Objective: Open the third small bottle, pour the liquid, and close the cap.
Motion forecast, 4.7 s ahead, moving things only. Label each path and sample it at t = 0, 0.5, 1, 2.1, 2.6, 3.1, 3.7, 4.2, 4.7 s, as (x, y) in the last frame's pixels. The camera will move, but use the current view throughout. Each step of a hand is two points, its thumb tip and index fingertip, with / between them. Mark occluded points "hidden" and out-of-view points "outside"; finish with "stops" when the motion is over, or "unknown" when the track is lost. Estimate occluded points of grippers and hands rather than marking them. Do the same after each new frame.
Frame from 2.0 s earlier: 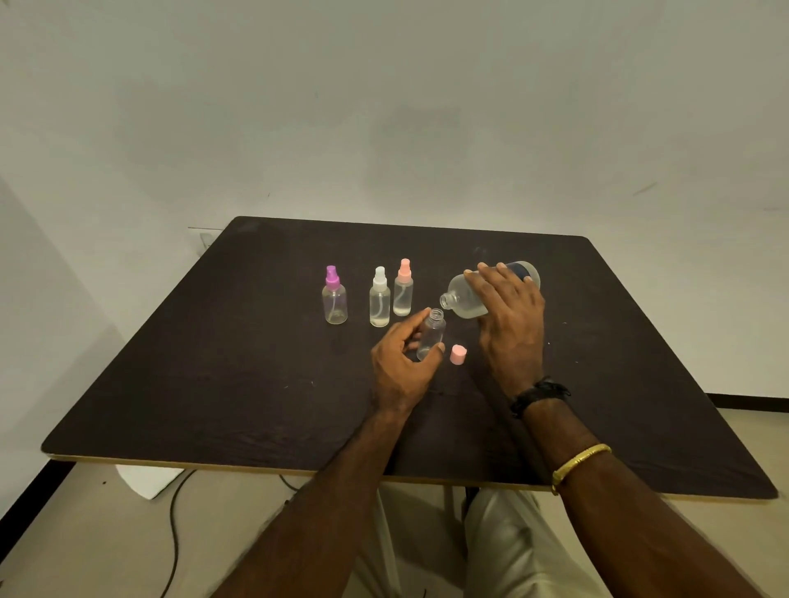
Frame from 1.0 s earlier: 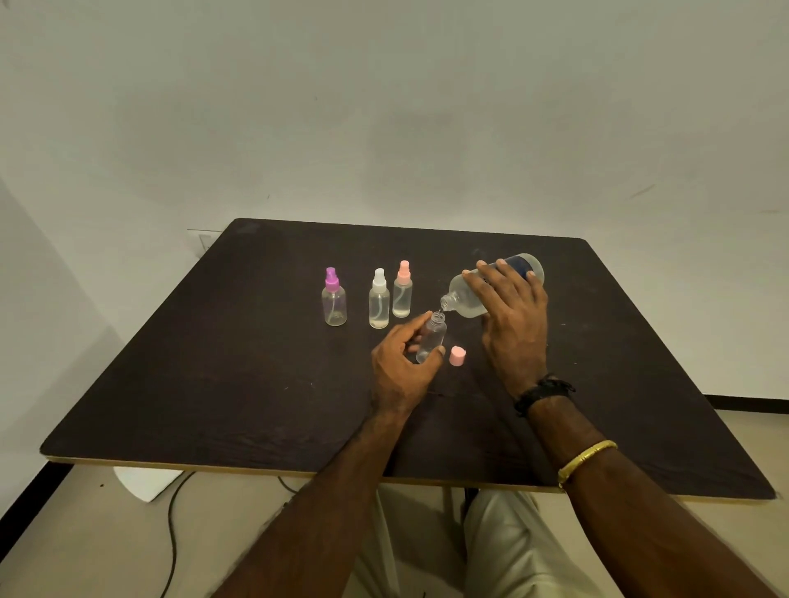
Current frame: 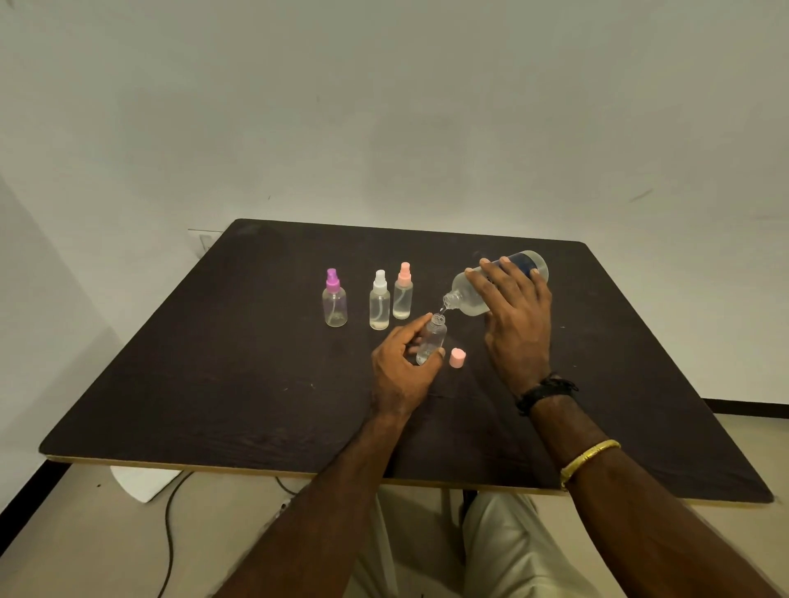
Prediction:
large clear bottle with blue label: (497, 282) (499, 281) (501, 280) (493, 289) (490, 291) (491, 291) (477, 299) (471, 299) (468, 307)
right hand: (497, 307)/(482, 268) (497, 306)/(484, 265) (503, 304)/(484, 264) (493, 312)/(477, 274) (490, 315)/(475, 277) (494, 314)/(476, 277) (467, 321)/(478, 277) (457, 302)/(494, 268) (451, 313)/(487, 279)

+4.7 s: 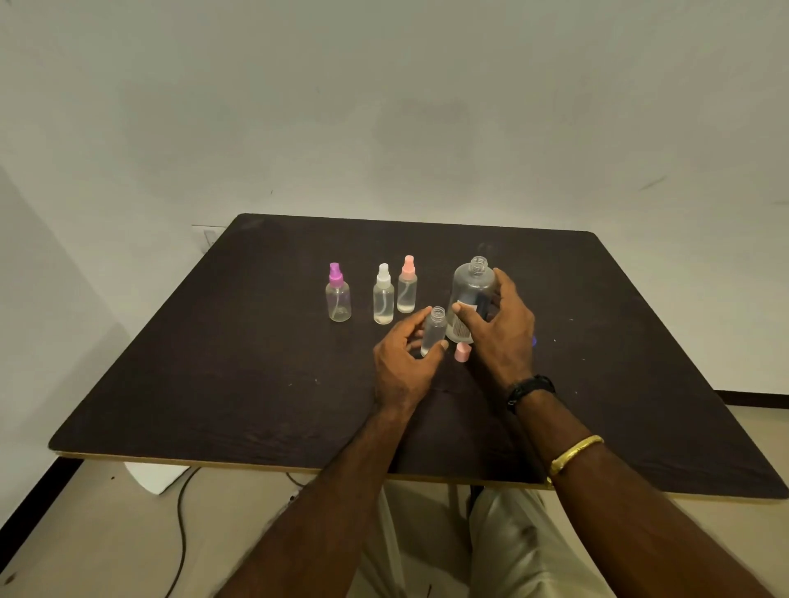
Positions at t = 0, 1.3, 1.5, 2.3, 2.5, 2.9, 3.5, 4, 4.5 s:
small slim clear bottle: (434, 332) (434, 332) (433, 332) (430, 337) (430, 337) (429, 336) (423, 336) stops
pink screw cap: (462, 353) (465, 327) (454, 309) (441, 308) (441, 310) (439, 306) (432, 306) stops
left hand: (442, 342)/(427, 307) (444, 341)/(425, 308) (444, 339)/(422, 309) (439, 338)/(427, 310) (441, 338)/(428, 310) (441, 336)/(424, 308) (433, 336)/(418, 308) (432, 334)/(419, 305) (427, 332)/(414, 311)
right hand: (456, 306)/(493, 271) (461, 328)/(467, 316) (451, 312)/(457, 297) (431, 314)/(437, 283) (433, 308)/(440, 303) (428, 307)/(438, 301) (427, 308)/(426, 287) (433, 309)/(430, 290) (426, 308)/(429, 293)

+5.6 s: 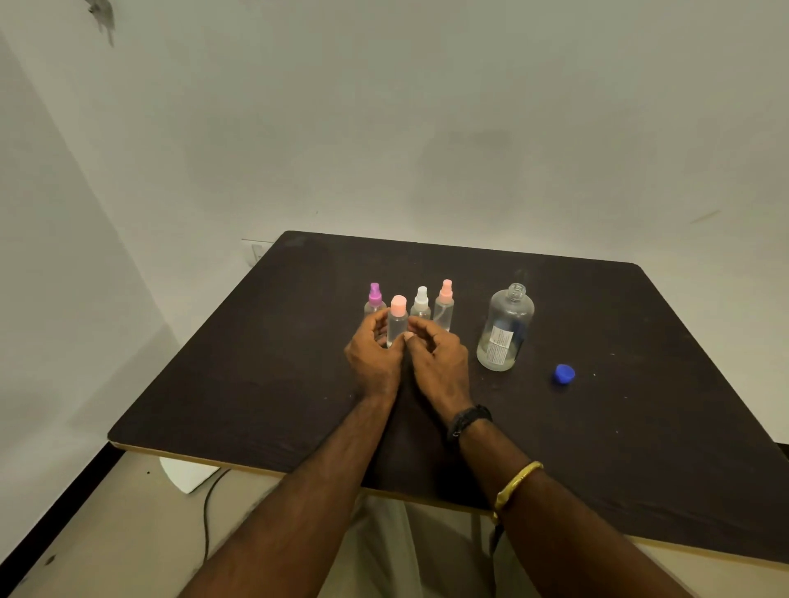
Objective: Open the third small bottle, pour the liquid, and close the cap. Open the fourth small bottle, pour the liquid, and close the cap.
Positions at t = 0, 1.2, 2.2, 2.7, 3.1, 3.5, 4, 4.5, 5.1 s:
small round-shouldered clear spray bottle: (374, 312) (374, 312) (374, 313) (409, 341) (449, 361) (467, 369) stops
purple spray cap with tube: (375, 293) (375, 293) (370, 279) (412, 306) (462, 327) (483, 338) stops
left hand: (405, 330)/(386, 311) (379, 322)/(355, 293) (380, 310)/(362, 293) (420, 344)/(398, 320) (464, 364)/(446, 337) (485, 368)/(477, 341) (478, 369)/(475, 340) (486, 375)/(475, 341) (481, 374)/(472, 342)
right hand: (412, 334)/(411, 316) (413, 342)/(417, 319) (424, 338)/(427, 316) (443, 337)/(444, 318) (461, 338)/(467, 325) (473, 341)/(488, 334) (482, 351)/(486, 333) (479, 353)/(496, 328) (479, 348)/(498, 324)

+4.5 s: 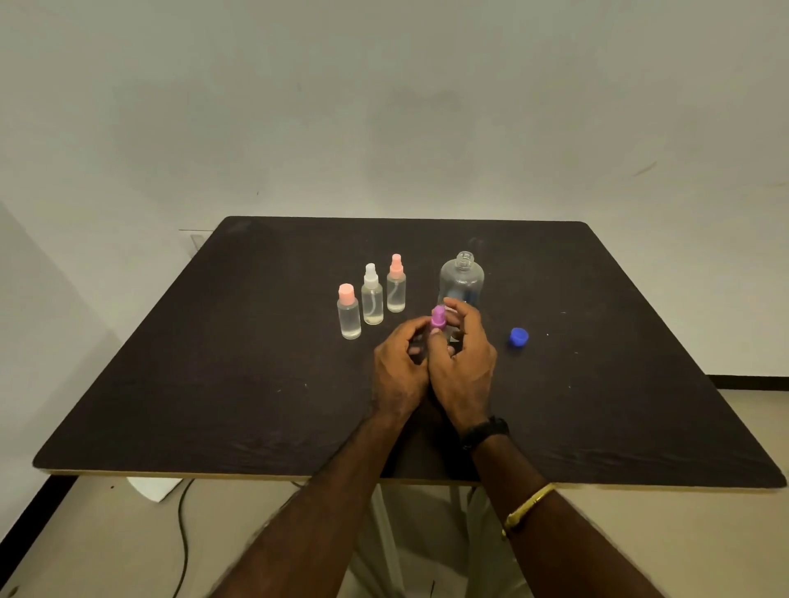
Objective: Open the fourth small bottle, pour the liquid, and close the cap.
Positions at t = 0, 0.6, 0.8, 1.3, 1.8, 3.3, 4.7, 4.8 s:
purple spray cap with tube: (439, 317) (439, 313) (437, 313) (434, 304) (442, 262) (448, 352) stops
right hand: (432, 326)/(447, 299) (432, 322)/(448, 295) (426, 317)/(450, 288) (428, 307)/(445, 275) (439, 263)/(458, 235) (443, 346)/(454, 347) (448, 304)/(473, 259) (453, 308)/(471, 261)

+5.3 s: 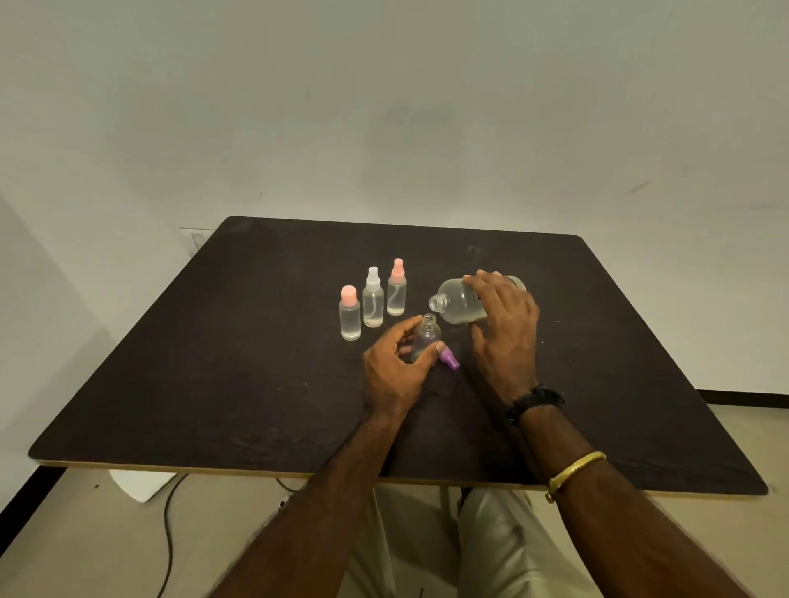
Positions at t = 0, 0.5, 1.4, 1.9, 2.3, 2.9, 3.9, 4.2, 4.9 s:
large clear bottle with blue label: (478, 298) (484, 292) (488, 287) (491, 282) (492, 280) (494, 278) stops
right hand: (481, 322)/(473, 277) (489, 312)/(475, 275) (494, 307)/(477, 272) (495, 304)/(480, 269) (497, 301)/(481, 267) stops

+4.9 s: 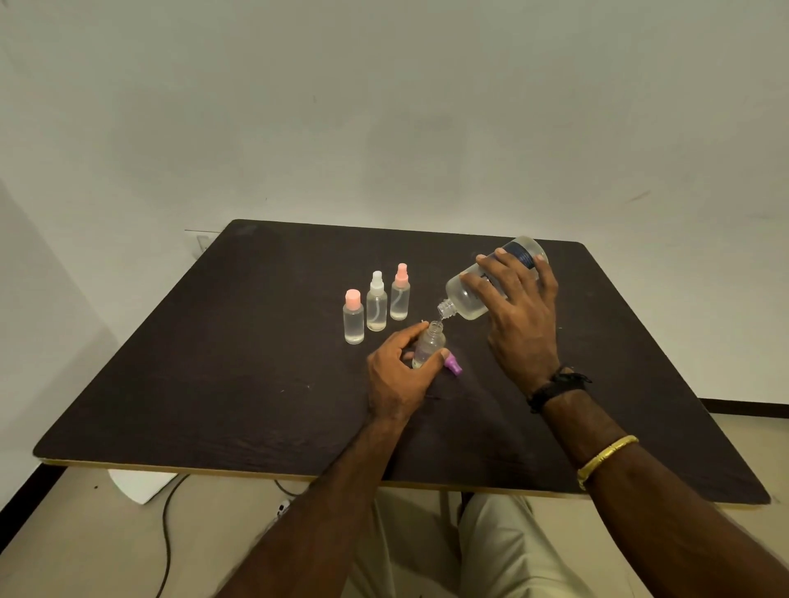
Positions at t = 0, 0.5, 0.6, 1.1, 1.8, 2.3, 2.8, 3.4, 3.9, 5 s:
large clear bottle with blue label: (494, 279) (493, 276) (494, 275) (493, 271) (491, 267) (489, 262) (487, 277) (479, 292) (463, 299) (466, 305)
right hand: (500, 301)/(476, 271) (500, 299)/(474, 271) (501, 299)/(473, 271) (502, 296)/(472, 267) (497, 287)/(468, 263) (486, 278)/(465, 262) (493, 298)/(465, 273) (466, 315)/(486, 267) (448, 311)/(479, 273) (447, 337)/(460, 325)

